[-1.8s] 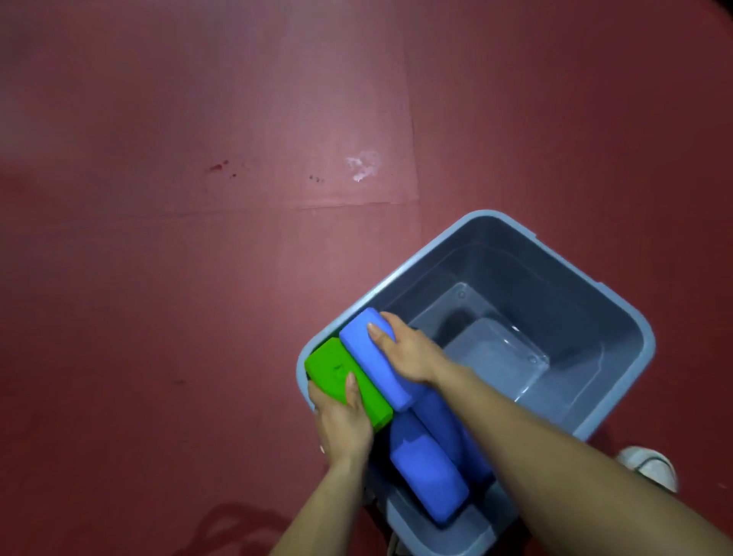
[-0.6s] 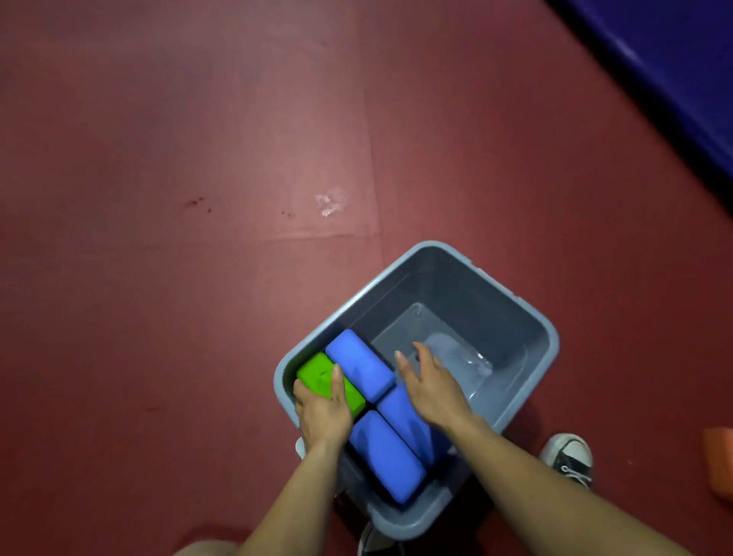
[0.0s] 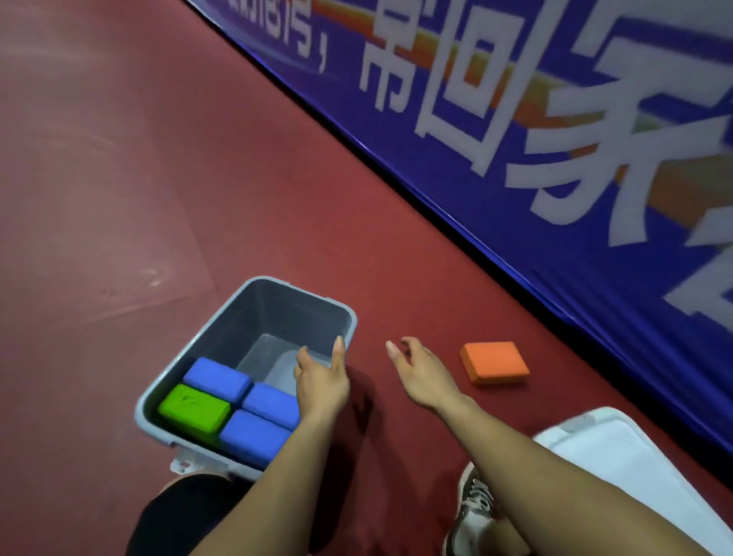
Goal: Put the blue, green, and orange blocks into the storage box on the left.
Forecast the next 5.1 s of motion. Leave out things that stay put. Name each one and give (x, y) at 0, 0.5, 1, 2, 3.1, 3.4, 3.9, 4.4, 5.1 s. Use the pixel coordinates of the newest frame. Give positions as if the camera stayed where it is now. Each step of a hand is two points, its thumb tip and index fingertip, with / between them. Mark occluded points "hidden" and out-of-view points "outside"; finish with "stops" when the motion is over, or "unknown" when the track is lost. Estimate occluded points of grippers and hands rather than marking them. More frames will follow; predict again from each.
orange foam block: (495, 361) (495, 361) (495, 361) (479, 374) (541, 394) (589, 439) outside outside outside
left hand: (339, 341)/(304, 349) (483, 337)/(442, 324) (488, 347)/(464, 339) (479, 370)/(464, 366) (552, 375)/(508, 391) (691, 448)/(606, 448) outside outside outside
right hand: (388, 346)/(403, 342) (526, 349)/(533, 347) (525, 362)/(529, 370) (506, 366)/(520, 378) (639, 395)/(597, 409) (689, 461)/(653, 458) outside outside outside

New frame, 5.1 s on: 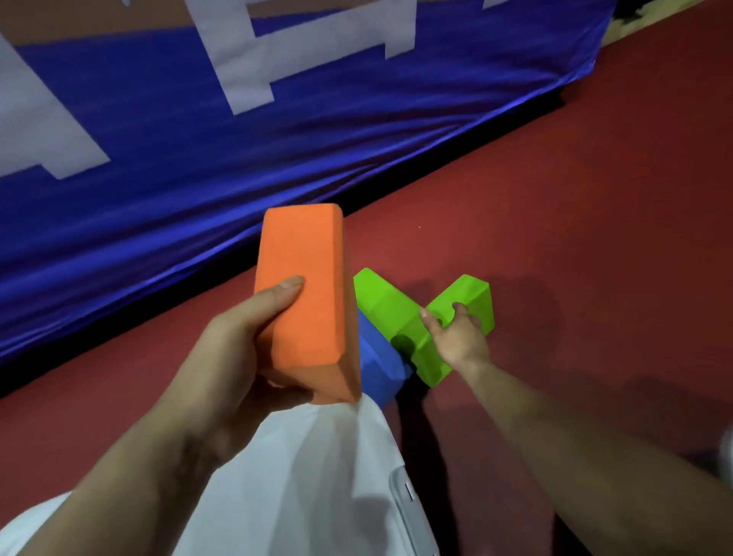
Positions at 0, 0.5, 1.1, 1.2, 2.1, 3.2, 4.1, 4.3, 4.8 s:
orange foam block: (307, 300) (315, 250) (278, 285) (274, 286) hidden hidden hidden hidden hidden
left hand: (312, 292)/(332, 301) (319, 243)/(324, 257) (282, 278)/(289, 283) (278, 279)/(288, 285) unknown
right hand: (424, 311)/(456, 308) (411, 330)/(456, 301) (423, 346)/(461, 312) (441, 340)/(474, 314) unknown

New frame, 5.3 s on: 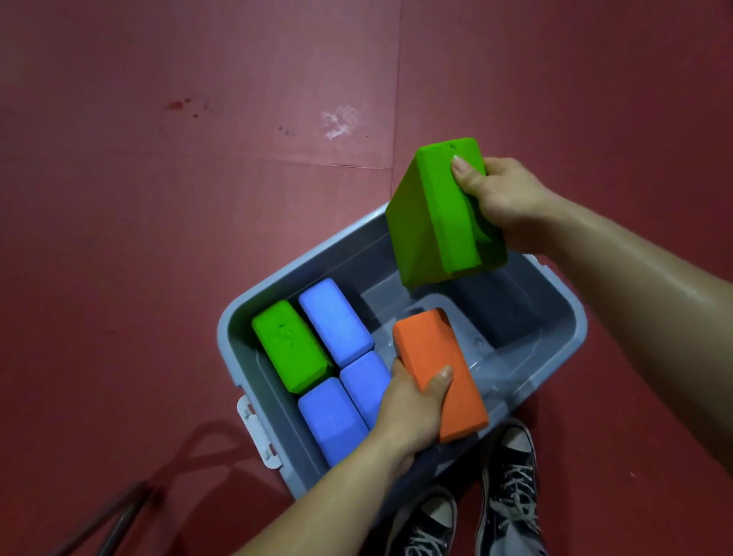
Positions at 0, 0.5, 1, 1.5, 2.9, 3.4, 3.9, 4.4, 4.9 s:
orange foam block: (440, 374) (433, 381) (421, 381) (421, 381) (421, 381) (421, 381) hidden hidden hidden
green foam block: (446, 213) (393, 267) (378, 287) (365, 291) (373, 297) (373, 297) hidden hidden hidden
left hand: (450, 365)/(425, 356) (434, 373)/(416, 372) (433, 382)/(397, 382) (428, 381)/(352, 328) (478, 429)/(397, 326) outside unknown
right hand: (449, 159)/(440, 184) (376, 221)/(382, 246) (361, 250)/(373, 273) (347, 262)/(360, 272) (520, 390)/(551, 349) unknown

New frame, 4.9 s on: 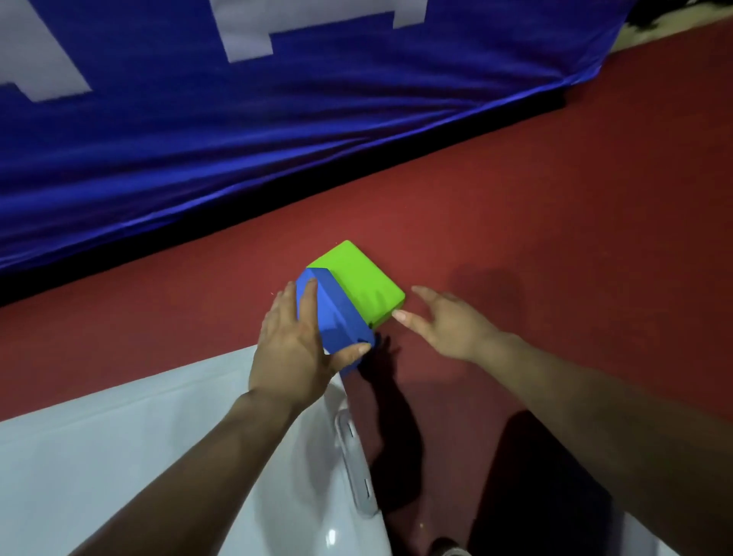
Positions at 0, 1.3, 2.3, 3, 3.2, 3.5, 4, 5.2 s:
blue foam block: (334, 315) (330, 315) (321, 300) (322, 312) (322, 315) (331, 317) (415, 329) hidden
green foam block: (361, 281) (361, 279) (361, 284) (415, 350) (417, 350) (413, 350) (482, 402) hidden
left hand: (372, 342)/(311, 282) (362, 339)/(359, 299) (352, 309)/(336, 271) (350, 330)/(344, 294) (352, 344)/(348, 298) (363, 336)/(355, 308) (406, 306)/(406, 290) unknown
right hand: (398, 315)/(415, 288) (378, 317)/(367, 291) (371, 331)/(367, 287) (433, 415)/(428, 345) (430, 410)/(424, 345) (415, 409)/(419, 351) (467, 389)/(469, 393) unknown

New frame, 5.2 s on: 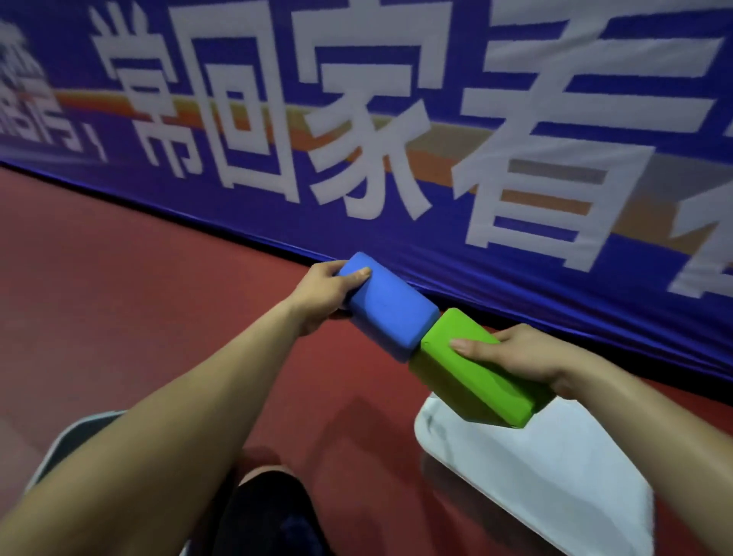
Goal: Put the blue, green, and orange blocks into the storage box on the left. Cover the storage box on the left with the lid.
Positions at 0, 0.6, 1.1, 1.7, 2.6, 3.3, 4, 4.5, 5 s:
blue foam block: (387, 305) (131, 341) outside (46, 456) (97, 497) (106, 496) (106, 496) hidden hidden
green foam block: (479, 369) (198, 356) (108, 414) (118, 438) (153, 488) (154, 486) (154, 486) hidden hidden
left hand: (370, 269)/(372, 274) (83, 315)/(94, 319) outside (23, 438)/(21, 447) (79, 483)/(49, 504) (46, 493)/(2, 505) (116, 409)/(89, 383) (379, 356)/(348, 314) (677, 427)/(632, 382)
right hand: (450, 347)/(465, 365) (163, 347)/(215, 356) (76, 419)/(120, 422) (95, 439)/(129, 450) (133, 493)/(167, 483) (119, 470)/(158, 442) (179, 412)/(226, 366) (437, 365)/(466, 343) (697, 423)/(726, 421)

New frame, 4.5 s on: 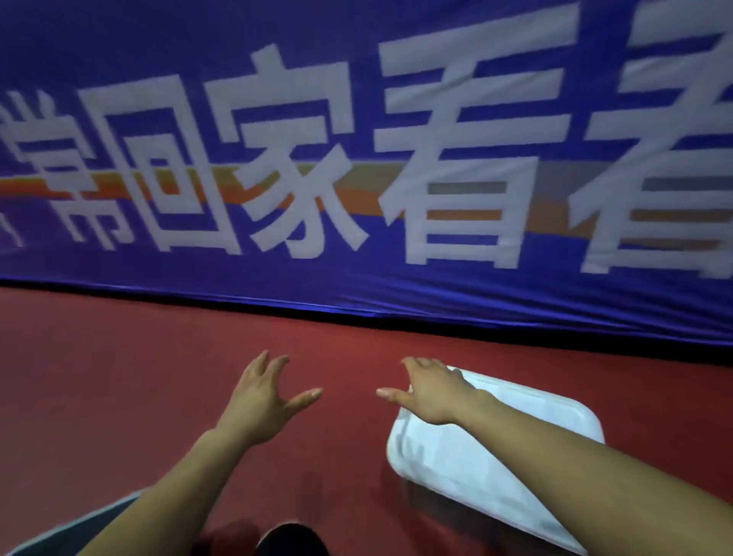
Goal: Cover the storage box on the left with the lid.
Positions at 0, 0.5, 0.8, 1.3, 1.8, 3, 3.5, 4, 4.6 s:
left hand: (320, 394)/(289, 359) (593, 394)/(557, 361) outside outside unknown
right hand: (377, 389)/(405, 361) (608, 386)/(633, 378) outside unknown

